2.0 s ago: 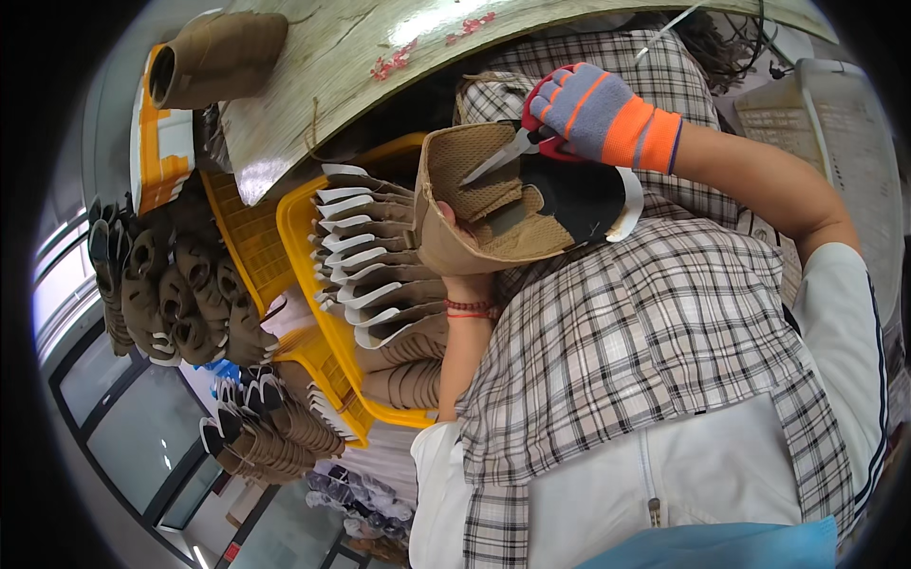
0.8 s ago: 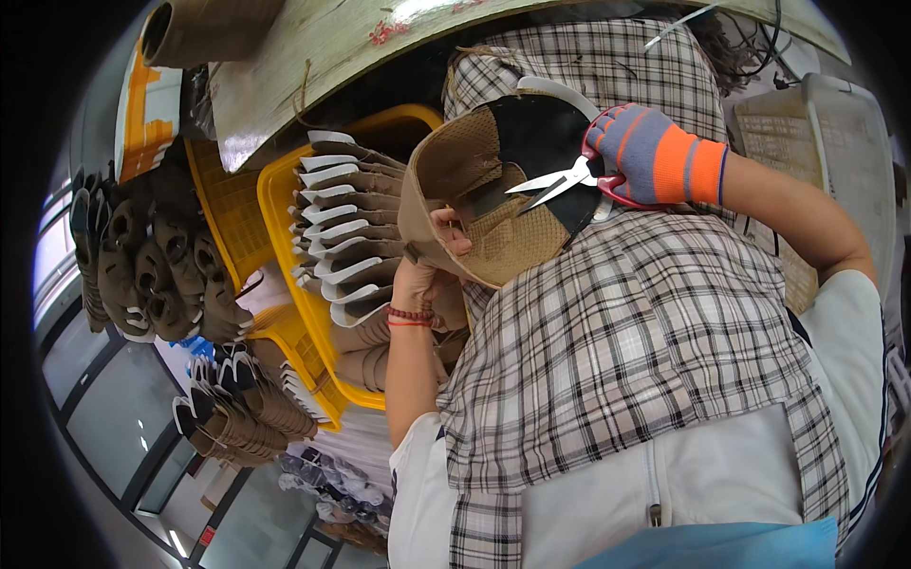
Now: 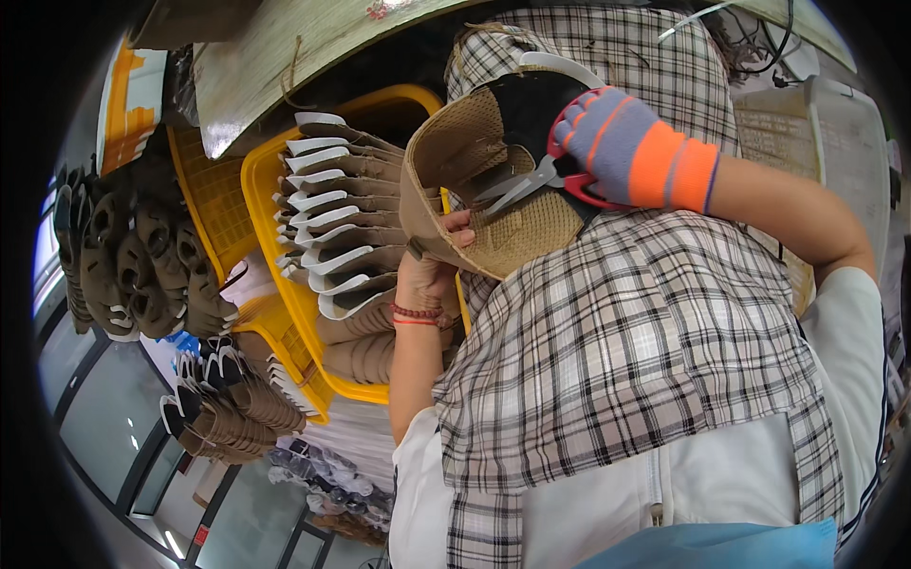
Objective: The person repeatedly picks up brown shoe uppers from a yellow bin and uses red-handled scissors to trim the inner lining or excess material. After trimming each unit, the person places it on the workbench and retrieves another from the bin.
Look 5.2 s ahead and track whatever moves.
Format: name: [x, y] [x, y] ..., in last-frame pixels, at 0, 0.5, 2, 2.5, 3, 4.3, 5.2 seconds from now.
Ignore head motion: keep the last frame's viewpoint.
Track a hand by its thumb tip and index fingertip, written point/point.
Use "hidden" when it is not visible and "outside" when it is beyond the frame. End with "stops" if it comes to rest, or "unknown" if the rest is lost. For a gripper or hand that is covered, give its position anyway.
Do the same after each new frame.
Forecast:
red-handled scissors: [545, 174] [546, 151] [560, 129] [533, 138] [521, 147] [509, 146] [631, 122]
brown shoe upper: [491, 174] [491, 173] [498, 162] [492, 167] [493, 169] [494, 165] [515, 92]
left hand: [470, 235]/[469, 214] [466, 234]/[469, 211] [425, 163]/[429, 141] [439, 171]/[426, 136] [426, 166]/[411, 136] [421, 153]/[413, 129] [403, 149]/[370, 71]
right hand: [588, 171]/[568, 143] [576, 172]/[582, 132] [567, 142]/[606, 146] [536, 144]/[597, 161] [555, 159]/[585, 170] [510, 172]/[575, 173] [634, 166]/[634, 119]

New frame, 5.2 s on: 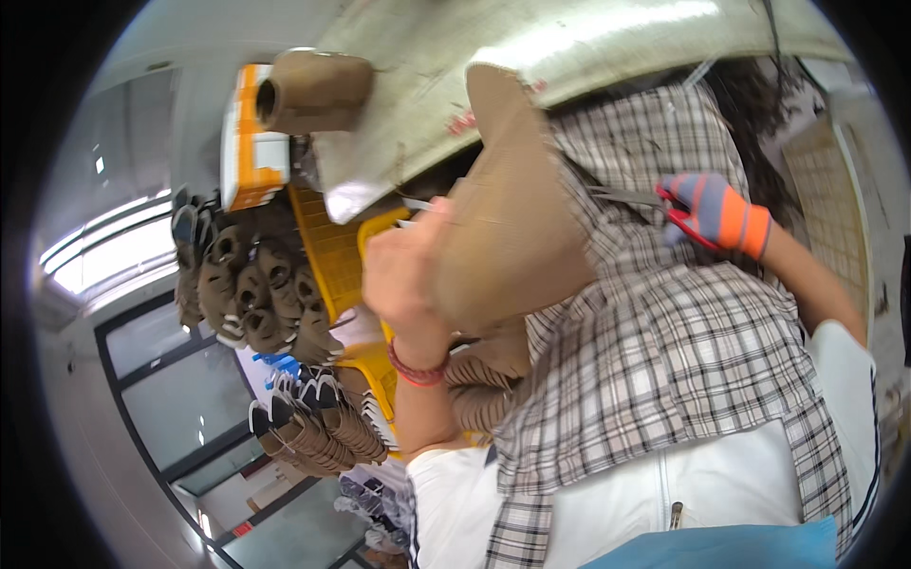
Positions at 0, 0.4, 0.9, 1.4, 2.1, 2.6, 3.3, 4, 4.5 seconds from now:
red-handled scissors: [658, 202] [656, 195] [659, 206] [668, 215] [666, 214] [662, 214] [654, 216] [640, 188] [621, 173]
brown shoe upper: [510, 220] [238, 123] [292, 85] [277, 94] stops
brown shoe upper: hidden outside outside outside [347, 7] [347, 7] [401, 16] [565, 227] [561, 223]
thin brown fabric scrap: hidden hidden hidden hidden hidden [209, 97] [476, 61] stops
left hand: [462, 250]/[441, 206] [184, 154]/[191, 121] [253, 82]/[266, 69] outside [240, 103]/[244, 95] [198, 115]/[200, 113] [416, 48]/[402, 45] [452, 259]/[460, 223] [508, 244]/[507, 238]
right hand: [661, 241]/[662, 199] [669, 214]/[664, 203] [672, 221]/[674, 208] [680, 232]/[680, 216] [676, 236]/[670, 213] [671, 232]/[670, 212] [669, 235]/[670, 218] [662, 196]/[656, 169] [650, 176]/[631, 147]

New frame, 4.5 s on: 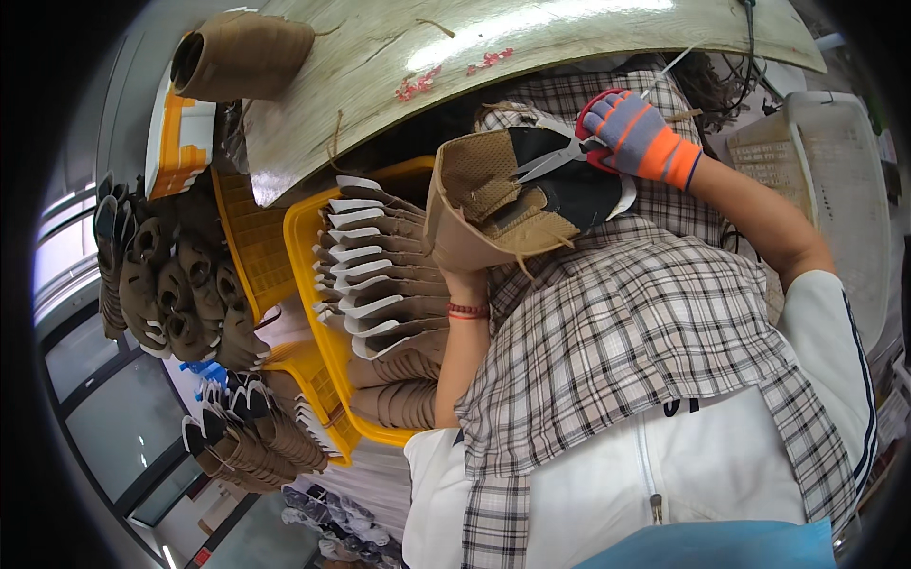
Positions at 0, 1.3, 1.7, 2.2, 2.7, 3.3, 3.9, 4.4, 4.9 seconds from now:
red-handled scissors: [574, 149] [538, 166] [536, 163] [530, 171] [523, 170] [547, 165] [532, 230] [562, 202] [572, 214]
brown shoe upper: [510, 199] [511, 204] [509, 207] [513, 210] [509, 210] [495, 219] [496, 237] [500, 228] [503, 227]
left hand: [450, 222]/[448, 216] [454, 217]/[453, 199] [453, 220]/[454, 201] [454, 217]/[460, 192] [455, 220]/[453, 197] [414, 238]/[430, 215] [468, 279]/[469, 263] [475, 278]/[471, 262] [480, 276]/[475, 258]
right hand: [603, 153]/[587, 124] [564, 166]/[554, 138] [565, 161]/[557, 137] [557, 167]/[552, 145] [551, 166]/[544, 141] [576, 179]/[569, 154] [563, 226]/[552, 210] [582, 205]/[578, 186] [603, 219]/[591, 199]

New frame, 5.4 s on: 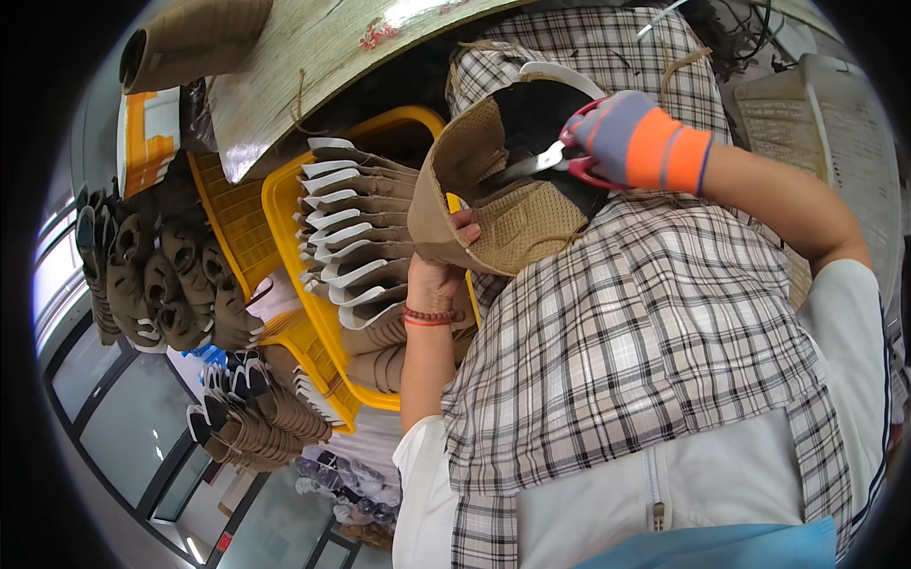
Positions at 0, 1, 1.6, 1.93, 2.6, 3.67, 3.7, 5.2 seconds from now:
red-handled scissors: [552, 156] [563, 168] [538, 185] [584, 161] [561, 137] [541, 155] [539, 155] [648, 108]
brown shoe upper: [498, 178] [501, 182] [502, 182] [507, 175] [510, 173] [489, 177] [489, 177] [205, 17]
left hand: [473, 234]/[471, 213] [480, 233]/[474, 210] [478, 232]/[480, 206] [453, 201]/[444, 173] [438, 172]/[437, 152] [434, 160]/[423, 135] [434, 159]/[424, 135] unknown
right hand: [584, 161]/[581, 138] [591, 198]/[592, 145] [563, 216]/[590, 171] [598, 181]/[622, 177] [576, 144]/[617, 159] [580, 162]/[600, 175] [582, 162]/[601, 175] [679, 118]/[658, 162]

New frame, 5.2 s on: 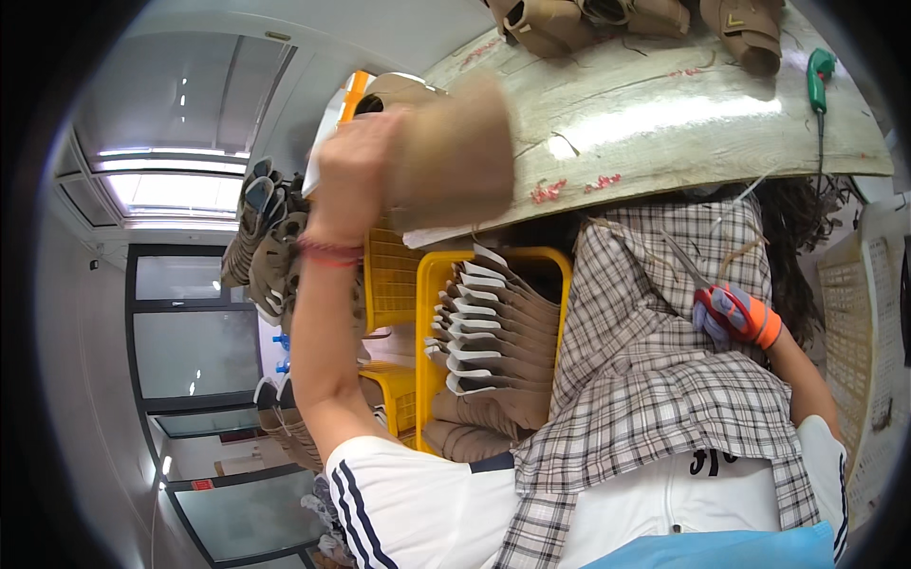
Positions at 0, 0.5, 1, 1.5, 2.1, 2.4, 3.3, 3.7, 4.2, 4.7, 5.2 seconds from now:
red-handled scissors: [706, 287] [675, 222] [384, 77] [354, 94] [498, 59] [612, 126] [696, 228] [694, 229] [687, 227] [696, 218] [645, 216]
brown shoe upper: [448, 156] [314, 171] [439, 207] [442, 212] [341, 210] [359, 107] [374, 122] stops
brown shoe upper: [545, 24] [545, 24] [545, 24] [545, 24] [545, 24] [545, 24] [545, 24] [545, 24] [545, 24] [579, 50] [424, 126]
brown shoe upper: hidden hidden hidden hidden hidden hidden hidden hidden hidden [609, 77] [634, 145]
brown shoe upper: hidden outside outside outside outside outside outside outside outside [509, 9] [494, 24]
left hand: [392, 144]/[406, 111] [267, 187]/[275, 164] [409, 193]/[416, 187] [415, 185]/[420, 182] [310, 206]/[315, 194] [309, 109]/[319, 94] [338, 150]/[330, 148] [343, 127]/[340, 123] [431, 54]/[419, 43] [554, 50]/[546, 54] [353, 202]/[362, 180]
right hand: [722, 297]/[710, 330] [673, 256]/[690, 236] [404, 92]/[421, 51] [363, 106]/[377, 63] [522, 92]/[524, 35] [621, 169]/[627, 113] [701, 240]/[709, 223] [706, 242]/[708, 221] [691, 241]/[700, 219] [697, 231]/[709, 214] [652, 235]/[664, 212]

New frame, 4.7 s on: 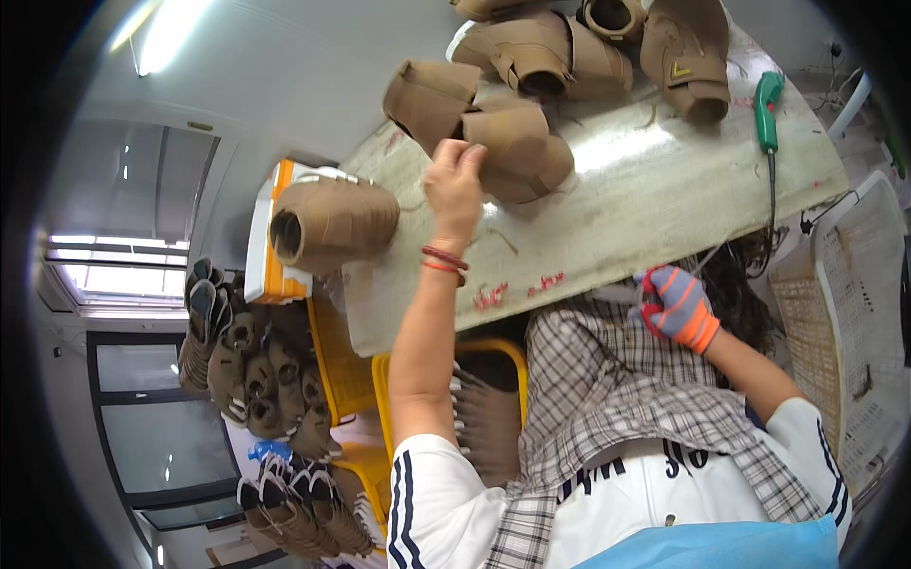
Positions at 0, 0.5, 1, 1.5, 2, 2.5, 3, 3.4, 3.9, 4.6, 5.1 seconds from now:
red-handled scissors: [638, 294] [587, 304] [622, 326] [598, 371] [602, 364] [560, 386] [564, 385] [579, 368] [593, 412] [572, 415] [587, 411]
brown shoe upper: [505, 139] [357, 253] [557, 404] [561, 398] [555, 401] [550, 408] [551, 409] [541, 405] [547, 415] stops
brown shoe upper: [541, 174] [572, 246] [572, 246] [572, 246] hidden hidden hidden hidden hidden hidden hidden
brown shoe upper: [430, 100] [416, 129] hidden hidden hidden hidden hidden hidden hidden hidden hidden
left hand: [480, 147]/[472, 151] [302, 341]/[306, 314] [490, 443]/[502, 429] [534, 433]/[519, 417] [511, 424]/[516, 410] [503, 418]/[523, 399] [504, 419]/[522, 398] [502, 420]/[503, 401] [529, 452]/[523, 435] [531, 446]/[538, 431] [536, 449]/[536, 431]
right hand: [640, 306]/[651, 288] [596, 323]/[606, 294] [631, 345]/[634, 318] [616, 372]/[607, 359] [619, 370]/[614, 352] [580, 385]/[573, 364] [583, 377]/[575, 363] [591, 384]/[590, 355] [612, 416]/[608, 397] [598, 405]/[592, 393] [607, 420]/[604, 388]

